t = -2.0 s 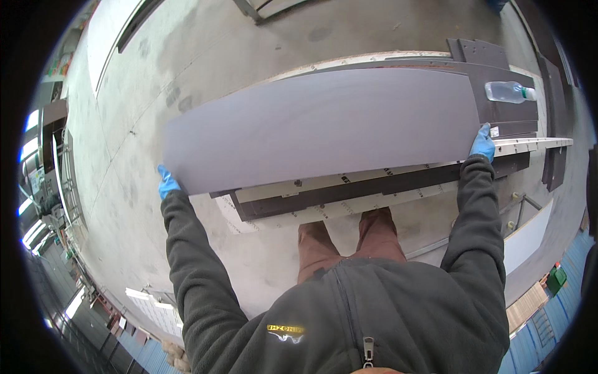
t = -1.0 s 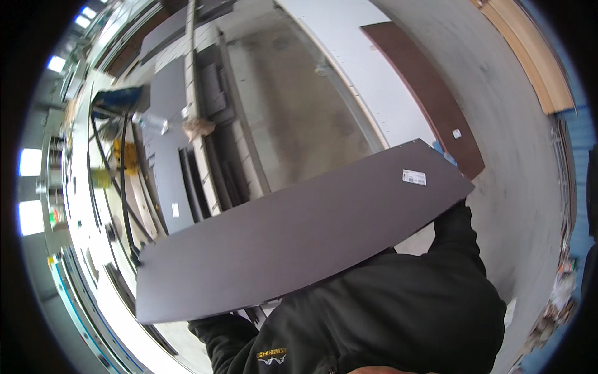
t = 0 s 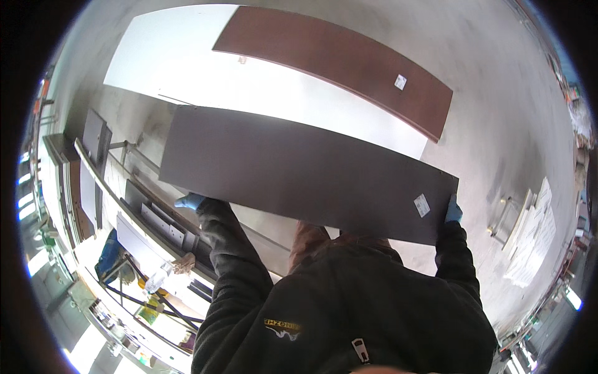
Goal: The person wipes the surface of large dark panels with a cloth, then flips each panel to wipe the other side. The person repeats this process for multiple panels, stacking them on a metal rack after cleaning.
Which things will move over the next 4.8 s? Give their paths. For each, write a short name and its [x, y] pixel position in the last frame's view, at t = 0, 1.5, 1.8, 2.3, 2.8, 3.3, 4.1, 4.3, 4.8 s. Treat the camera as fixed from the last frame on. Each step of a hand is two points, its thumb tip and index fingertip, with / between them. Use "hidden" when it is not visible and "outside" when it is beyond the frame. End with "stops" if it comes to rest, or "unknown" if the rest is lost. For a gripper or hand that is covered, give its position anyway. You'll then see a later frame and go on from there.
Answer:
dark gray panel with white label: [308, 173] [316, 128] [311, 131] [318, 121] [234, 93] stops
beige cloth: [184, 264] [184, 264] [184, 264] [184, 264] [184, 264] [184, 264] [184, 282] [199, 301] [190, 288]
right hand: [450, 192]/[446, 204] [418, 166]/[419, 175] [412, 169]/[415, 174] [407, 159]/[412, 159] [292, 190]/[289, 182] [203, 253]/[199, 243] [175, 286]/[180, 280] [194, 298]/[184, 295] [198, 289]/[188, 287]

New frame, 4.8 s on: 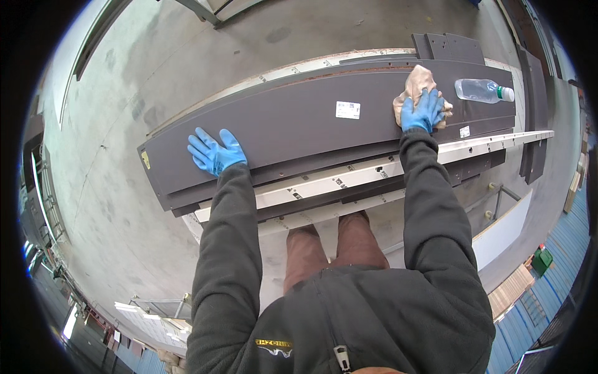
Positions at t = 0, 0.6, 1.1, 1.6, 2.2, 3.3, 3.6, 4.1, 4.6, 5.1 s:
beige cloth: [419, 91] [355, 76] [390, 92] [419, 92] [375, 102] [392, 86] [355, 84] [167, 130] [221, 149] [168, 162]
right hand: [406, 100]/[424, 90] [350, 96]/[354, 76] [380, 113]/[386, 96] [412, 112]/[422, 95] [364, 123]/[373, 103] [367, 98]/[384, 84] [349, 97]/[356, 79] [166, 156]/[157, 138] [236, 172]/[215, 164] [176, 193]/[164, 184]

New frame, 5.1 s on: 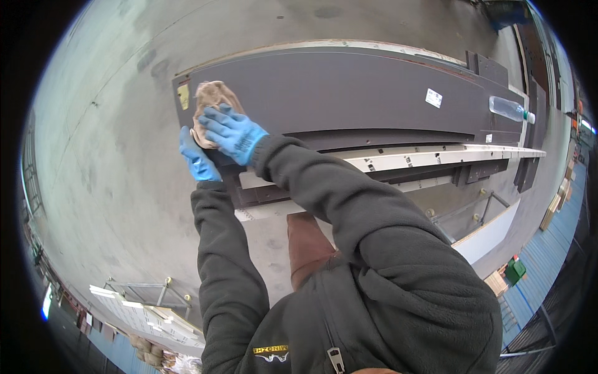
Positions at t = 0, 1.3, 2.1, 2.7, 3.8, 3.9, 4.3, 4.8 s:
beige cloth: [215, 106] [462, 115] [269, 60] [486, 132] [466, 205] [460, 213] [433, 236] [442, 232]
left hand: [179, 145]/[187, 128] [202, 128]/[182, 126] [196, 130]/[176, 129] [205, 112]/[174, 124] [465, 185]/[450, 194] [454, 196]/[439, 183] [430, 244]/[434, 213] [442, 211]/[435, 193]
right hand: [220, 146]/[205, 132] [446, 120]/[462, 115] [256, 94]/[247, 75] [495, 136]/[491, 131] [489, 204]/[476, 189] [491, 211]/[475, 196] [435, 250]/[424, 237] [469, 237]/[436, 215]

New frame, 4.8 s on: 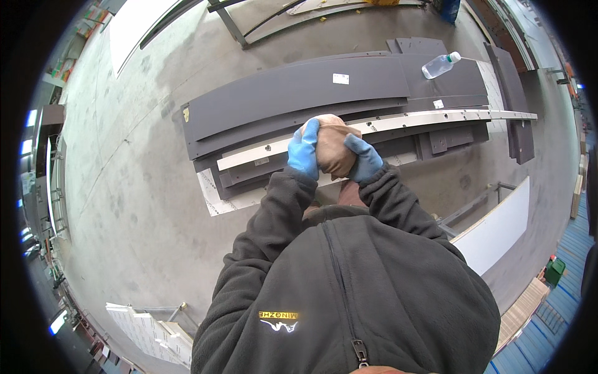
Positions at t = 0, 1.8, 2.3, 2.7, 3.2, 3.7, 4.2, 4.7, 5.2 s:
beige cloth: [335, 146] [461, 109] [447, 90] [438, 91] [431, 91] [430, 87] [438, 103] [426, 105] [389, 64]
clear plastic bottle with white cap: [440, 65] [440, 62] [431, 97] [427, 88] [419, 88] [415, 82] [434, 68] [427, 69] [424, 69]
left hand: [309, 119]/[320, 121] [448, 72]/[436, 57] [437, 101]/[429, 103] [428, 84]/[427, 97] [421, 83]/[417, 95] [417, 78]/[414, 90] [432, 64]/[428, 62] [416, 81]/[412, 58] [231, 116]/[207, 121]
right hand: [350, 134]/[323, 134] [470, 114]/[464, 111] [457, 94]/[448, 90] [449, 95]/[437, 91] [442, 93]/[430, 89] [442, 87]/[429, 85] [451, 105]/[442, 103] [434, 104]/[430, 105] [386, 67]/[392, 58]

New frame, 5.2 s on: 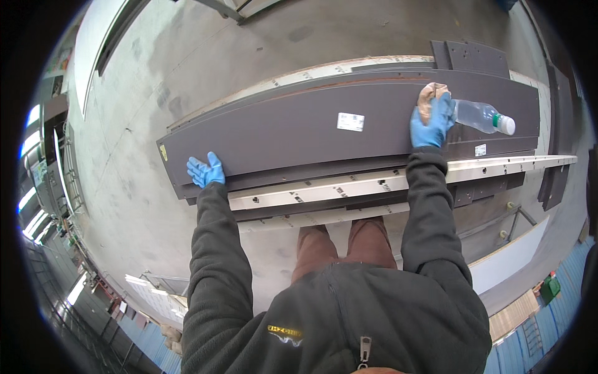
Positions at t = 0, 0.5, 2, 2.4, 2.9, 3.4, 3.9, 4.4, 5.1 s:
beige cloth: [432, 100] [230, 117] [398, 82] [395, 80] [393, 79] [393, 78] [395, 79] [275, 103] [427, 116]
left hand: [212, 152]/[188, 158] [227, 155]/[199, 156] [221, 155]/[193, 158] [221, 155]/[193, 157] unknown
right hand: [426, 103]/[438, 91] [228, 137]/[220, 114] [375, 94]/[386, 72] [366, 89]/[383, 69] [366, 89]/[385, 71] [367, 88]/[384, 68] [368, 88]/[386, 68] [275, 124]/[268, 100] [408, 134]/[420, 115]

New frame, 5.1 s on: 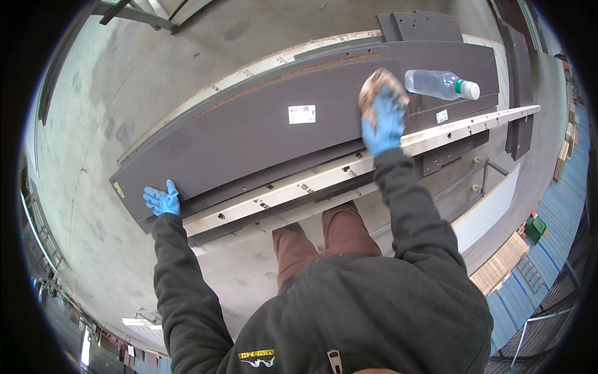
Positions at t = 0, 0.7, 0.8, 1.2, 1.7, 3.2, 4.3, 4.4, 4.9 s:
beige cloth: [381, 92] [370, 84] [357, 103] [355, 88] [348, 114] [348, 114] [365, 66] [386, 48] [336, 115]
right hand: [365, 115]/[374, 92] [357, 103]/[367, 82] [347, 125]/[352, 105] [343, 109]/[350, 88] [379, 80]/[379, 85] [375, 75]/[376, 77] [349, 75]/[363, 57] [378, 52]/[388, 42] [317, 138]/[329, 107]

